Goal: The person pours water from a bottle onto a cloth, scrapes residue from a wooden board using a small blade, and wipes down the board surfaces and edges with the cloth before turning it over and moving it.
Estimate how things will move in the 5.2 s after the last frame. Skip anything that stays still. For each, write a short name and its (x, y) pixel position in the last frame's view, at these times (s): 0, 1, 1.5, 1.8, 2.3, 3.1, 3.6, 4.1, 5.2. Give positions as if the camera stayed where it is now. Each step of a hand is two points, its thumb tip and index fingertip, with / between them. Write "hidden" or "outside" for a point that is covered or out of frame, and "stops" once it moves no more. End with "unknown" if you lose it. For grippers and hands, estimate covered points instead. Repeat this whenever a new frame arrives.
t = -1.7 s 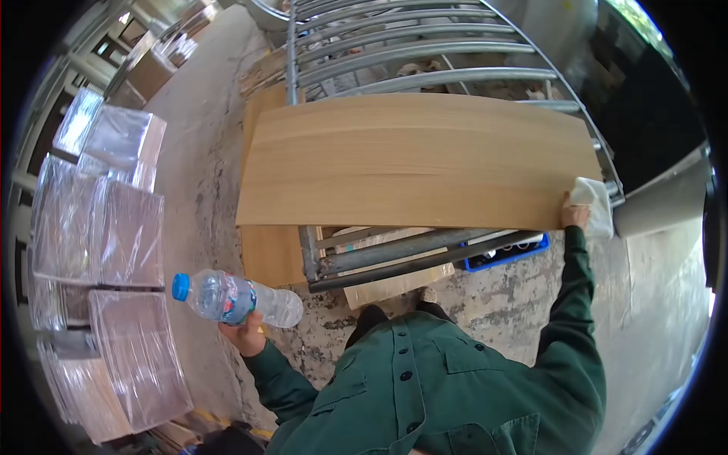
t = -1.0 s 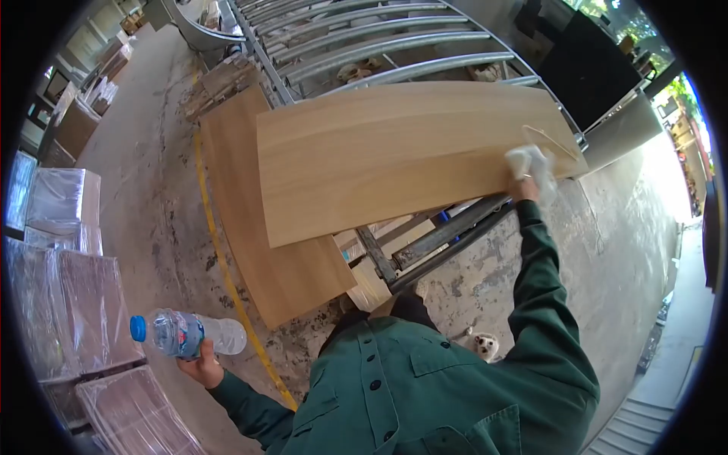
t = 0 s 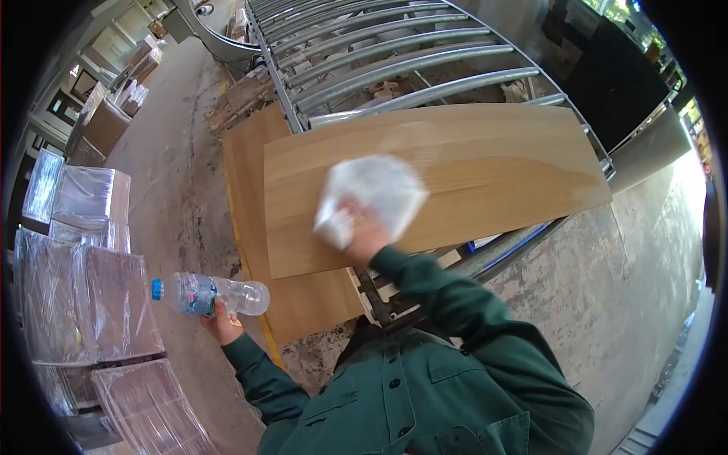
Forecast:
long wooden board: (444, 180) (444, 180) (444, 180) (444, 180) (444, 180) (444, 180) (444, 180) (444, 180) (438, 166)
plastic water bottle with blue cap: (210, 296) (170, 284) (168, 283) (166, 317) (171, 326) (173, 351) (175, 347) (249, 283) (259, 286)
white cloth: (371, 199) (444, 131) (308, 148) (505, 120) (287, 145) (278, 205) (274, 244) (269, 229) (300, 255)
left hand: (217, 302)/(206, 293) (175, 289)/(169, 283) (171, 287)/(168, 288) (170, 318)/(167, 318) (176, 329)/(169, 328) (177, 351)/(174, 353) (180, 346)/(178, 347) (259, 285)/(247, 282) (261, 232)/(278, 243)
right hand: (365, 231)/(359, 208) (429, 144)/(431, 145) (316, 153)/(318, 132) (470, 113)/(484, 119) (271, 161)/(269, 145) (283, 233)/(263, 222) (281, 276)/(258, 260) (280, 270)/(259, 251) (315, 292)/(293, 280)

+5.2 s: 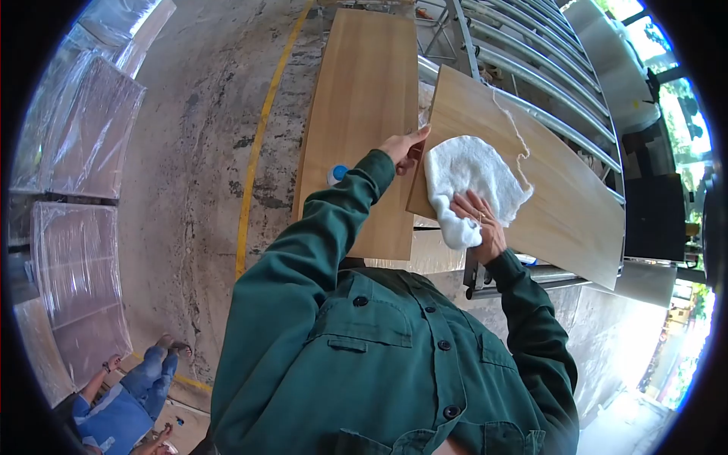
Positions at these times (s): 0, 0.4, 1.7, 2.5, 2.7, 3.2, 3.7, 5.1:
long wooden board: (540, 182) (539, 184) (533, 202) (554, 206) (562, 211) (568, 215) (532, 200) (606, 184)
white cloth: (473, 185) (482, 198) (589, 261) (619, 264) (612, 265) (620, 282) (620, 286) (666, 264)
left hand: (427, 130)/(425, 152) (438, 134)/(421, 149) (443, 140)/(426, 148) (435, 137)/(407, 142) (454, 142)/(423, 145) (444, 182)/(412, 187) (436, 196)/(421, 206) outside
right hand: (459, 229)/(449, 205) (468, 243)/(456, 218) (569, 259)/(573, 251) (615, 252)/(618, 251) (601, 260)/(606, 254) (616, 268)/(615, 272) (619, 279)/(619, 279) (673, 259)/(671, 258)

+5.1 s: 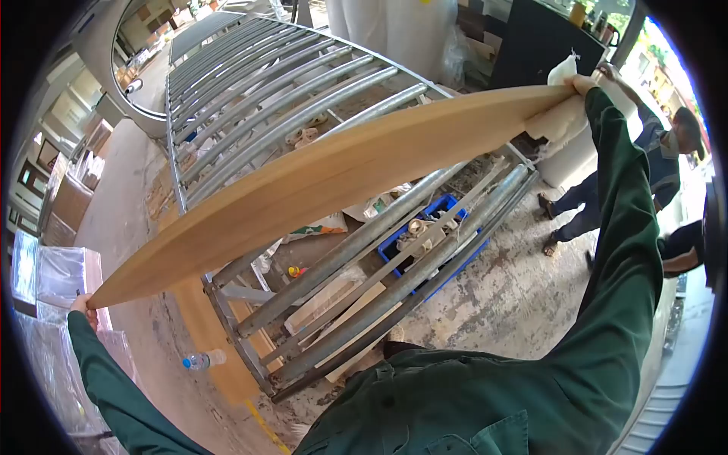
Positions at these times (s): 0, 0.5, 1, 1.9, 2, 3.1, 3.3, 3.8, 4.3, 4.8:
long wooden board: (330, 176) (297, 171) (244, 201) (352, 286) (353, 288) (365, 291) (364, 283) (379, 256) (371, 261) (363, 265)
white cloth: (562, 97) (552, 94) (533, 117) (520, 141) (524, 143) (272, 379) (320, 340) (372, 327) (462, 252) (520, 192)
left hand: (90, 295)/(88, 299) (79, 256)/(91, 257) (94, 268)/(108, 270) (178, 310)/(176, 331) (177, 311)/(176, 332) (210, 378)/(211, 390) stops
right hand: (561, 78)/(560, 81) (565, 84)/(552, 86) (559, 84)/(544, 79) (516, 143)/(526, 152) (523, 136)/(533, 144) (264, 405)/(244, 391) (317, 366)/(314, 346) (357, 349)/(357, 310) unknown

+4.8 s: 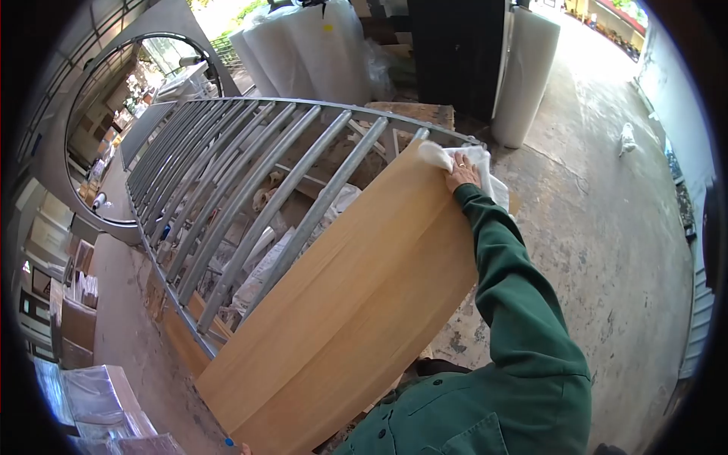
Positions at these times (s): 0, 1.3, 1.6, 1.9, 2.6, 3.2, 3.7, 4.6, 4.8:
long wooden board: (353, 301) (350, 300) (353, 309) (333, 323) (289, 354) (259, 389) (256, 396) (251, 416) (251, 418)
white cloth: (469, 171) (413, 141) (342, 234) (418, 148) (213, 392) (272, 302) (208, 382) (239, 447) (264, 451)
left hand: (246, 444)/(240, 448) (241, 441)/(236, 446) (240, 439)/(237, 443) (241, 441)/(245, 453) (240, 441)/(248, 453) (240, 444)/outside (239, 443)/(251, 450) outside/(238, 454) outside/(241, 454)
right hand: (445, 174)/(451, 157) (395, 148)/(401, 135) (334, 254)/(315, 234) (397, 152)/(399, 140) (217, 406)/(203, 393) (259, 315)/(254, 295) (207, 397)/(195, 390) outside outside

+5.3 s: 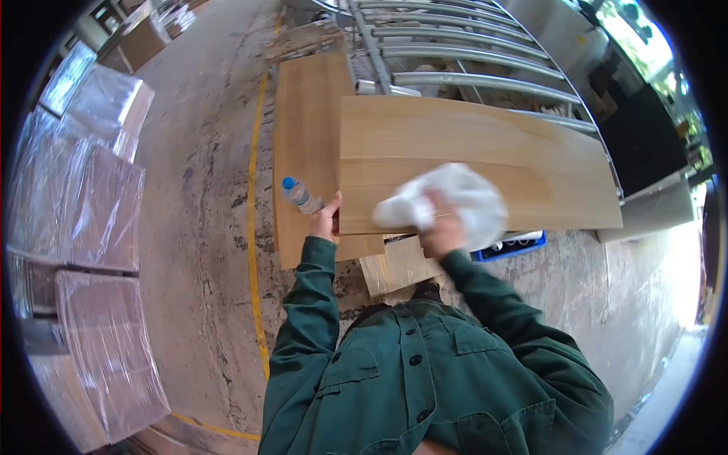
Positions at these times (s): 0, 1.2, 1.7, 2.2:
long wooden board: (478, 162) (481, 175) (500, 169) (484, 174)
white cloth: (448, 205) (549, 170) (401, 156) (525, 145)
left hand: (337, 195)/(348, 201) (347, 193)/(344, 183) (344, 193)/(339, 180) (347, 195)/(342, 188)
right hand: (433, 227)/(434, 196) (536, 162)/(543, 151) (378, 174)/(371, 147) (493, 138)/(506, 127)

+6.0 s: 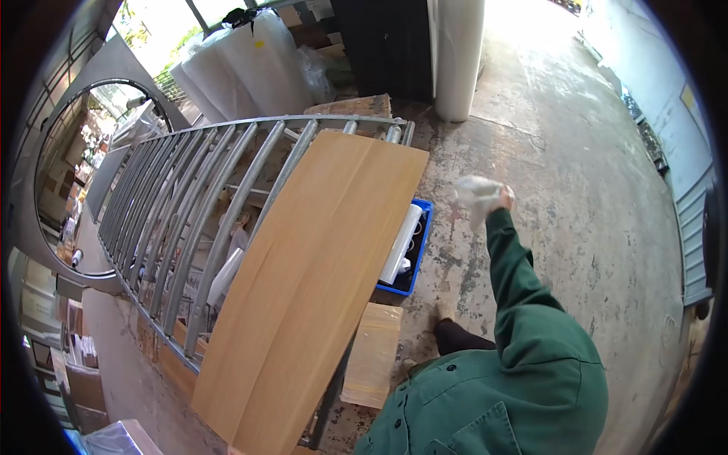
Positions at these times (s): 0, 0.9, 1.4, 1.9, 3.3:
white cloth: (480, 197) (514, 166) (493, 156) (481, 160) (480, 171)
left hand: (230, 446)/(229, 447) (436, 150)/(434, 145) (428, 167)/(422, 151) (424, 154)/(420, 142) (321, 133)/(316, 137)
right hand: (504, 183)/(492, 182) (515, 153)/(510, 159) (495, 143)/(490, 149) (485, 147)/(481, 154) (487, 157)/(483, 163)

